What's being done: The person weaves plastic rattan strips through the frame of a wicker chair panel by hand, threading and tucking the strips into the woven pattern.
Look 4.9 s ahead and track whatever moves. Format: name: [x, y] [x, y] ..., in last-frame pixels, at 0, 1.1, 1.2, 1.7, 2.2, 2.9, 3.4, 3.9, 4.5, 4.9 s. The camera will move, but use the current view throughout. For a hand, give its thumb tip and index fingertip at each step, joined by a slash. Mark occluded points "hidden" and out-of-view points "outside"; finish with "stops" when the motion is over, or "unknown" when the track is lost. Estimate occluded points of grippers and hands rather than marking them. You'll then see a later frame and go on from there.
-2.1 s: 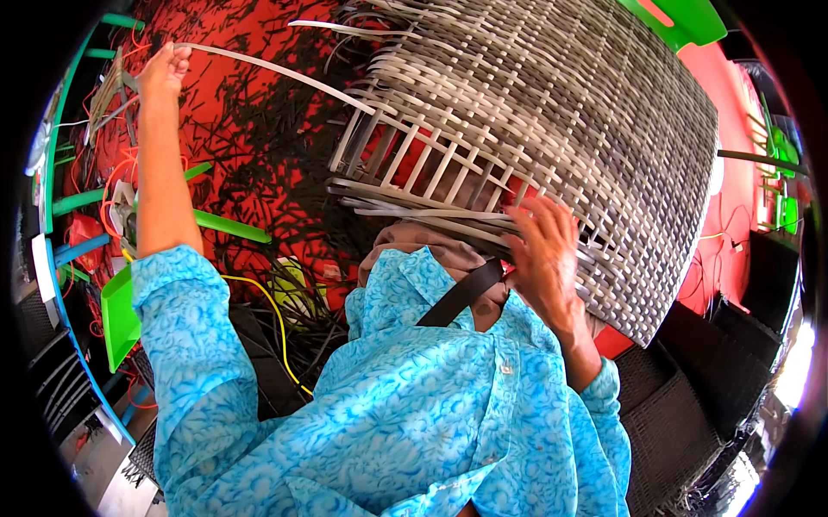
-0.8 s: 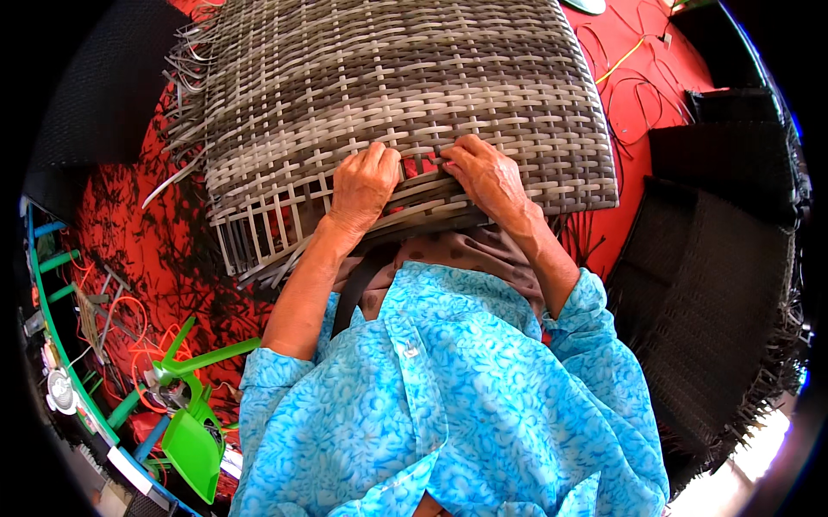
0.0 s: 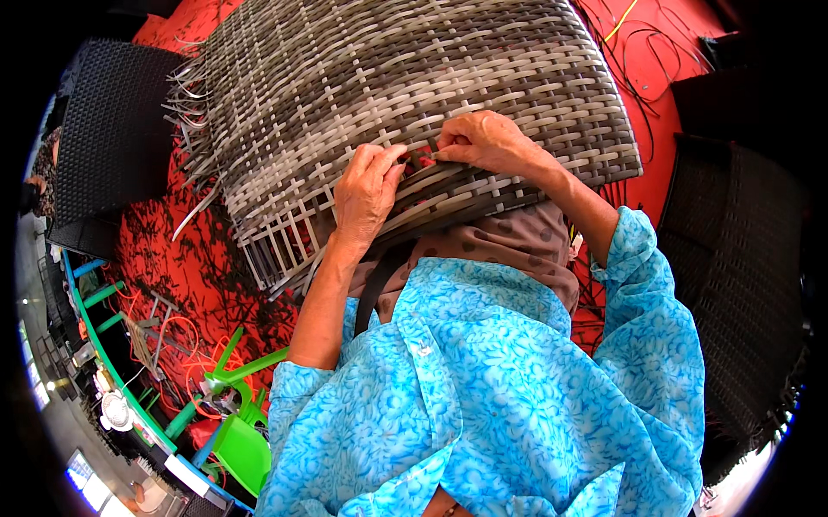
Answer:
grey plastic rattan strip: [310, 208] [313, 209] [306, 213] [311, 210] [296, 218] [296, 219] [287, 224] [291, 225] [288, 219] [297, 214]
left hand: [399, 162]/[402, 147] [414, 160]/[420, 147] [417, 168]/[423, 148] [414, 149]/[414, 134] [393, 169]/[386, 156] [384, 161]/[388, 152] [400, 180]/[404, 171] [254, 246]/[254, 245] [243, 228]/[243, 227] [218, 237]/[220, 237]
right hand: [442, 152]/[451, 144] [445, 149]/[448, 140] [446, 149]/[448, 139] [436, 155]/[440, 146] [440, 144]/[443, 144] [440, 156]/[443, 150] [448, 155]/[442, 149] [435, 150]/[437, 146] [442, 146]/[443, 141] [442, 149]/[442, 129]

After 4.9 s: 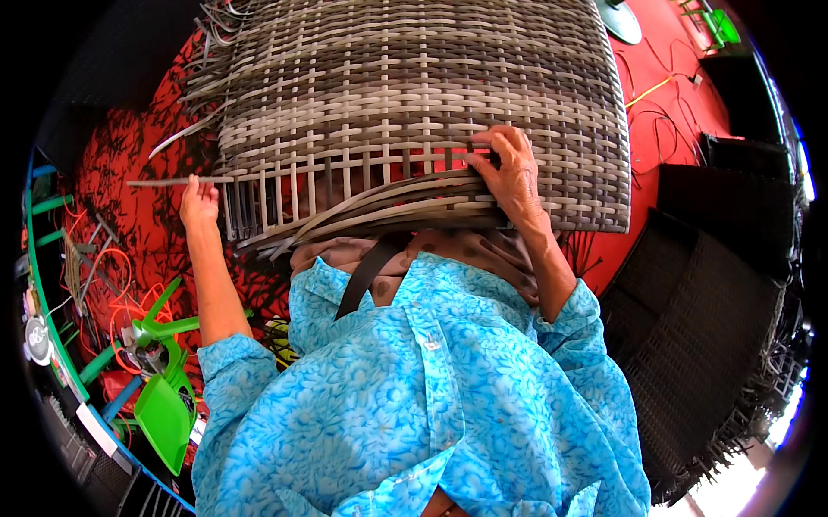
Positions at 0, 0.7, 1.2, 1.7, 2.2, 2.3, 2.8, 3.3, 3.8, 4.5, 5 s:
grey plastic rattan strip: [304, 169] [339, 164] [339, 164] [296, 171] [282, 172] [317, 161] stops
left hand: [189, 172]/[191, 174] [324, 167]/[325, 164] [412, 167]/[414, 157] [379, 185]/[371, 159] [335, 191]/[315, 166] [328, 192]/[306, 168] [343, 181]/[335, 171] [440, 164]/[425, 161] [436, 147]/[419, 146] [242, 181]/[242, 176] [329, 192]/[320, 187]
right hand: [468, 156]/[475, 137] [471, 159]/[474, 150] [468, 171]/[475, 158] [472, 172]/[476, 154] [473, 170]/[476, 153] [475, 171]/[478, 154] [495, 175]/[497, 158] [484, 191]/[487, 168] [486, 191]/[505, 160] [490, 187]/[505, 159] [446, 191]/[447, 168]

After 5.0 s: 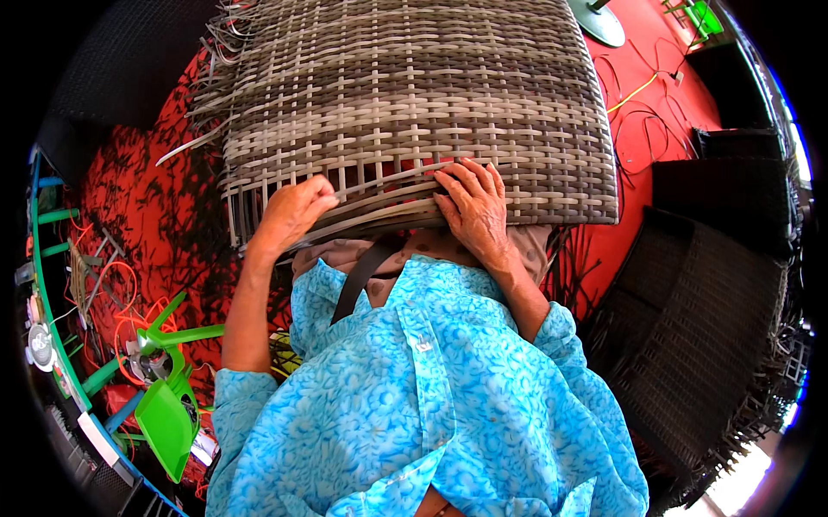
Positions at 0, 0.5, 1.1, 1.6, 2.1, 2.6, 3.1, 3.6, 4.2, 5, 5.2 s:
grey-brown plastic rattan strip: [330, 202] [262, 191] [383, 360] [653, 210] [478, 75] [450, 55] [449, 51] [456, 60] [481, 119] [446, 88] [445, 92]
left hand: [329, 197]/[321, 193] [92, 253]/[89, 240] [464, 262]/[487, 247] [344, 163]/[339, 139] [438, 168]/[438, 152] [429, 173]/[426, 165] [432, 173]/[428, 167] [425, 166]/[421, 168] [398, 164]/[394, 170] [393, 175]/[391, 171] [395, 173]/[394, 165]
right hand: [439, 194]/[439, 171] [437, 191]/[438, 169] [505, 162]/[468, 146] [783, 204]/[780, 197] [619, 150]/[613, 132] [489, 172]/[491, 168] [479, 165]/[487, 168] [468, 150]/[474, 138] [464, 119]/[477, 104] [416, 165]/[417, 158] [419, 167]/[421, 160]

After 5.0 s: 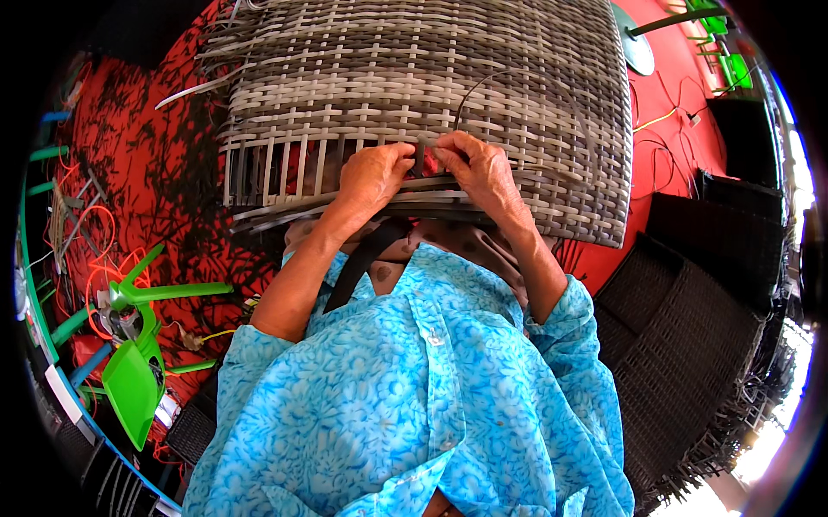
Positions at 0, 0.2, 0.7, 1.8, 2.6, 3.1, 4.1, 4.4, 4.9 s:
grey-brown plastic rattan strip: [485, 80] [482, 83] [481, 76] [473, 83] [467, 101] [466, 109] [470, 137] [469, 139] [465, 143]
left hand: [411, 157]/[409, 152] [413, 154]/[412, 146] [416, 155]/[415, 150] [378, 154]/[377, 143] [336, 154]/[339, 149] [339, 156]/[344, 147] [302, 157]/[306, 148] [303, 156]/[311, 140] [293, 147]/[298, 152]
right hand: [439, 152]/[440, 144] [441, 154]/[442, 147] [438, 154]/[439, 147] [405, 148]/[409, 150] [369, 145]/[378, 149] [360, 151]/[371, 151] [335, 144]/[341, 148] [336, 143]/[347, 149] [315, 145]/[323, 143]

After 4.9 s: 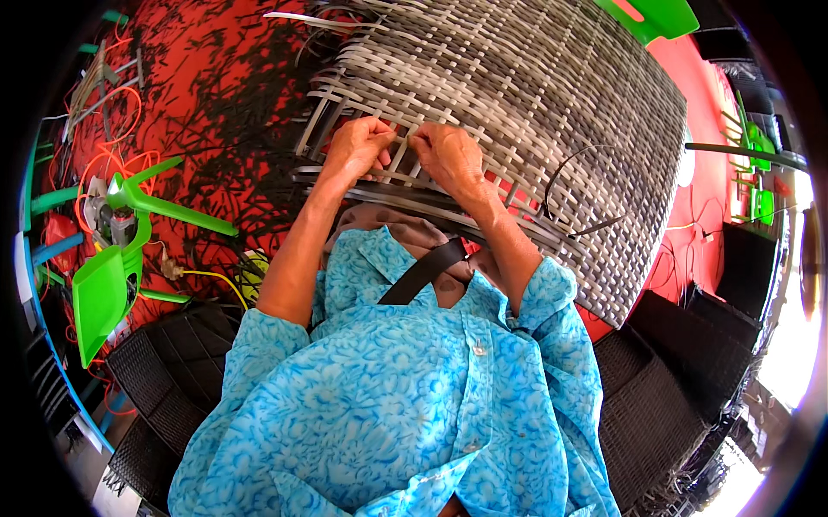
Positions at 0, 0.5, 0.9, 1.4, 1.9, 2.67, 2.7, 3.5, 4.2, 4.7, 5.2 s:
grey-brown plastic rattan strip: [545, 200] [527, 204] [517, 192] [499, 189] [492, 182] [421, 138] [409, 132] [413, 146] [398, 145] [436, 152] [439, 152]
left hand: [392, 128]/[391, 135] [361, 121]/[365, 124] [364, 125]/[373, 119] [338, 105]/[340, 113] [332, 116]/[339, 111] [234, 39]/[239, 39] [211, 38]/[215, 37] [305, 83]/[306, 86] [277, 78]/[279, 82] [348, 79]/[341, 76] [496, 225]/[501, 212]
right hand: [413, 137]/[418, 138] [393, 132]/[395, 137] [390, 131]/[393, 134] [366, 114]/[370, 111] [361, 118]/[367, 128] [394, 201]/[385, 184] [395, 205]/[387, 188] [563, 232]/[568, 213] [544, 213]/[547, 204] [549, 202]/[560, 187] [534, 242]/[542, 233]

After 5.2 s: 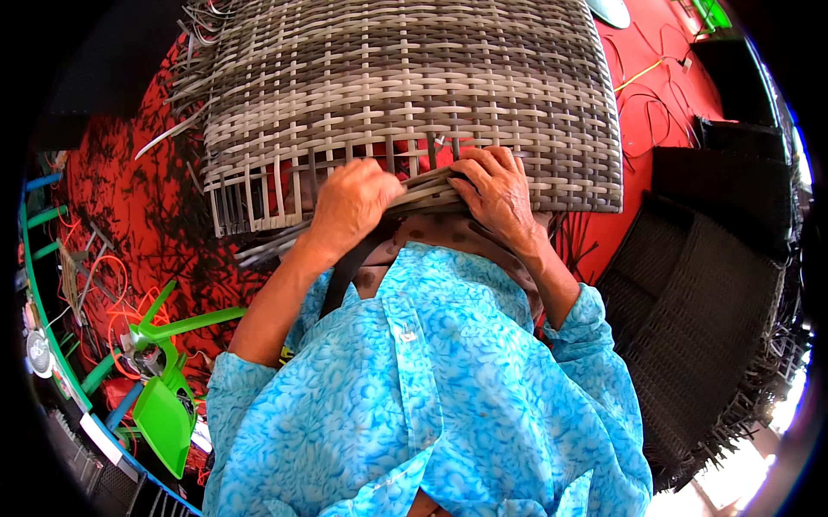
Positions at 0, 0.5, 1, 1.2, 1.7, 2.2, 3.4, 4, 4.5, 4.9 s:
left hand: [398, 189]/[395, 174] [432, 146]/[423, 143] [412, 147]/[410, 141] [394, 164]/[394, 151] [398, 152]/[391, 149] [400, 140]/[381, 144] [368, 124]/[366, 127] [400, 131]/[396, 126] [386, 120]/[374, 125] [385, 125]/[379, 133]
right hand: [454, 177]/[456, 164] [458, 175]/[460, 164] [440, 140]/[427, 128] [449, 137]/[437, 127] [458, 152]/[444, 144] [449, 143]/[451, 139] [469, 131]/[466, 123] [487, 173]/[485, 154] [457, 202]/[455, 181] [478, 156]/[478, 141]

